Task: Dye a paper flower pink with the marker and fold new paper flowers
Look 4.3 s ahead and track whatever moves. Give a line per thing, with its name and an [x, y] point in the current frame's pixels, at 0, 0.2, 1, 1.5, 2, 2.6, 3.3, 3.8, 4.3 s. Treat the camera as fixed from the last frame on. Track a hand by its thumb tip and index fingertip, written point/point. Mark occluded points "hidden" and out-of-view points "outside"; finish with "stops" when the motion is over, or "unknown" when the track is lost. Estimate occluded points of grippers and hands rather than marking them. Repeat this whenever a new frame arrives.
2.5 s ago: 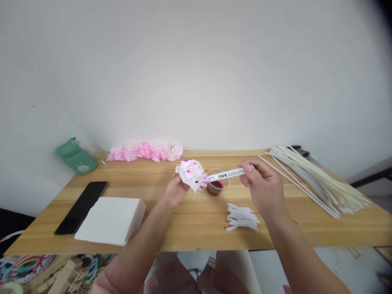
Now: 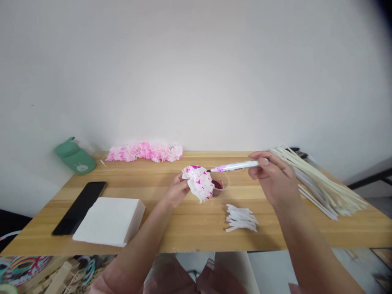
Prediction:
white marker pen: [235, 167] [232, 168] [230, 169] [234, 167] [243, 161] [246, 169] [236, 167] [234, 164] [231, 165]
left hand: [196, 180]/[199, 172] [197, 182]/[199, 173] [201, 186]/[204, 177] [201, 186]/[203, 177] [198, 182]/[197, 172] [198, 178]/[195, 172] [197, 182]/[200, 179] stops
right hand: [258, 158]/[252, 157] [249, 161]/[245, 161] [243, 160]/[239, 162] [251, 158]/[247, 160] [262, 152]/[259, 156] [263, 166]/[262, 165] [250, 157]/[249, 160] [250, 154]/[248, 157] [248, 154]/[246, 157]

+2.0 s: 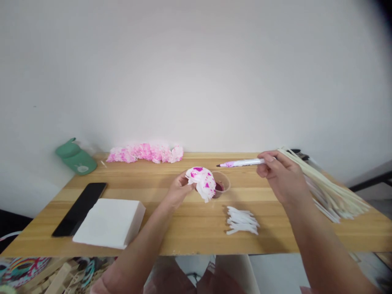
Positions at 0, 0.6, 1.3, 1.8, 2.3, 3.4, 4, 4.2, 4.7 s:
white paper flower with pink spots: [202, 182] [201, 179] [200, 188] [199, 190] [199, 190] [185, 183] [185, 183] [185, 183] [187, 171]
white marker pen: [244, 163] [247, 171] [236, 169] [235, 166] [232, 167] [227, 172] [232, 172] [228, 171] [236, 155]
left hand: [199, 183]/[198, 174] [198, 179]/[196, 174] [197, 184]/[200, 180] [196, 186]/[200, 180] [196, 186]/[198, 182] [180, 175]/[186, 172] [180, 174]/[186, 173] [180, 174]/[186, 173] [183, 165]/[186, 161]
right hand: [264, 154]/[260, 158] [264, 169]/[263, 168] [251, 160]/[250, 162] [251, 156]/[249, 159] [249, 157]/[247, 159] [246, 165]/[241, 167] [249, 165]/[244, 166] [245, 165]/[240, 167] [253, 147]/[249, 149]

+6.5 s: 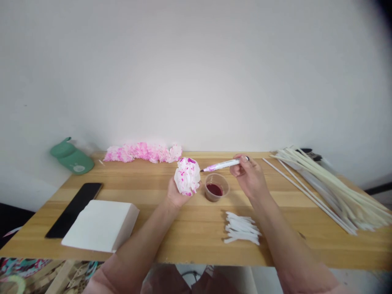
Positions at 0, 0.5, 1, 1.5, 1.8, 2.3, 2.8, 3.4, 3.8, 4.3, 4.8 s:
white paper flower with pink spots: [187, 176] [187, 176] [190, 173] [191, 173] [189, 172] [188, 169] [189, 169] [191, 167] [192, 168] [189, 166] [189, 162]
white marker pen: [224, 165] [226, 164] [226, 164] [225, 164] [227, 164] [225, 165] [224, 166] [226, 165] [224, 165] [252, 171] [223, 180]
left hand: [184, 169]/[189, 167] [184, 169]/[190, 166] [185, 168]/[189, 164] [185, 169]/[191, 161] [184, 168]/[189, 159] [183, 167]/[187, 159] [183, 167]/[188, 158] [183, 167]/[188, 159] [184, 167]/[189, 158] [183, 166]/[186, 157] [185, 166]/[182, 165]
right hand: [242, 157]/[235, 158] [243, 157]/[236, 158] [243, 157]/[237, 158] [242, 158]/[236, 159] [244, 157]/[239, 159] [243, 158]/[237, 160] [240, 159]/[236, 161] [243, 159]/[238, 160] [241, 160]/[238, 160] [265, 161]/[263, 164] [226, 177]/[225, 177]

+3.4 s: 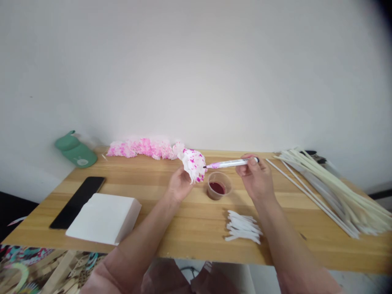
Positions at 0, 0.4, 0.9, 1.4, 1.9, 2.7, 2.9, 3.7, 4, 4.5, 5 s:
white marker pen: [230, 163] [229, 164] [257, 171] [227, 179] [242, 175] [257, 174] [249, 172] [239, 172] stops
left hand: [186, 164]/[191, 156] [187, 164]/[193, 156] [186, 164]/[190, 154] [188, 164]/[186, 162] [189, 164]/[186, 163] [194, 165]/[191, 165] [197, 165]/[194, 162] stops
right hand: [249, 158]/[243, 159] [246, 159]/[243, 159] [272, 160]/[270, 164] [230, 175]/[229, 176] [251, 168]/[251, 170] [275, 166]/[272, 170] [272, 163]/[268, 167] [257, 163]/[256, 168] stops

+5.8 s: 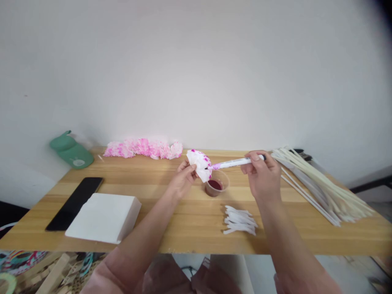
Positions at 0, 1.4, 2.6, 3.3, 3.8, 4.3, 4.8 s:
white paper flower with pink spots: [200, 164] [203, 167] [205, 171] stops
white marker pen: [234, 163] [230, 157] [229, 153] [225, 147] [234, 153] [238, 158] [239, 158]
left hand: [198, 164]/[195, 160] [201, 167]/[198, 161] [203, 169]/[201, 162] [203, 170]/[204, 162] [200, 170]/[200, 163] stops
right hand: [251, 154]/[250, 158] [246, 148]/[245, 152] [245, 142]/[243, 146] [239, 135]/[238, 139] [250, 144]/[246, 147] [256, 149]/[253, 152] [255, 150]/[254, 153]

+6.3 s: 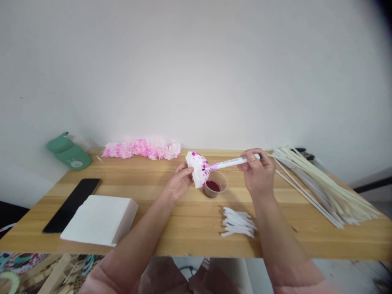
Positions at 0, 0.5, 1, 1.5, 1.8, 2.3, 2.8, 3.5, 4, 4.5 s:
white paper flower with pink spots: [198, 169] [197, 173] [199, 173] [200, 176] [200, 177] [202, 181] [203, 185] [200, 186] [194, 184] [193, 184]
left hand: [194, 168]/[194, 161] [194, 172]/[195, 166] [195, 173]/[194, 168] [196, 176]/[197, 171] [196, 176]/[199, 172] [198, 178]/[199, 175] [200, 180]/[202, 177] [195, 184]/[196, 179] [191, 179]/[195, 176] [188, 178]/[193, 176]
right hand: [247, 153]/[245, 157] [252, 152]/[249, 155] [244, 153]/[242, 157] [249, 152]/[246, 155] [247, 152]/[245, 156] [256, 150]/[251, 154] [251, 150]/[247, 154] [250, 151]/[245, 155] [253, 150]/[246, 154] [244, 151]/[237, 155]

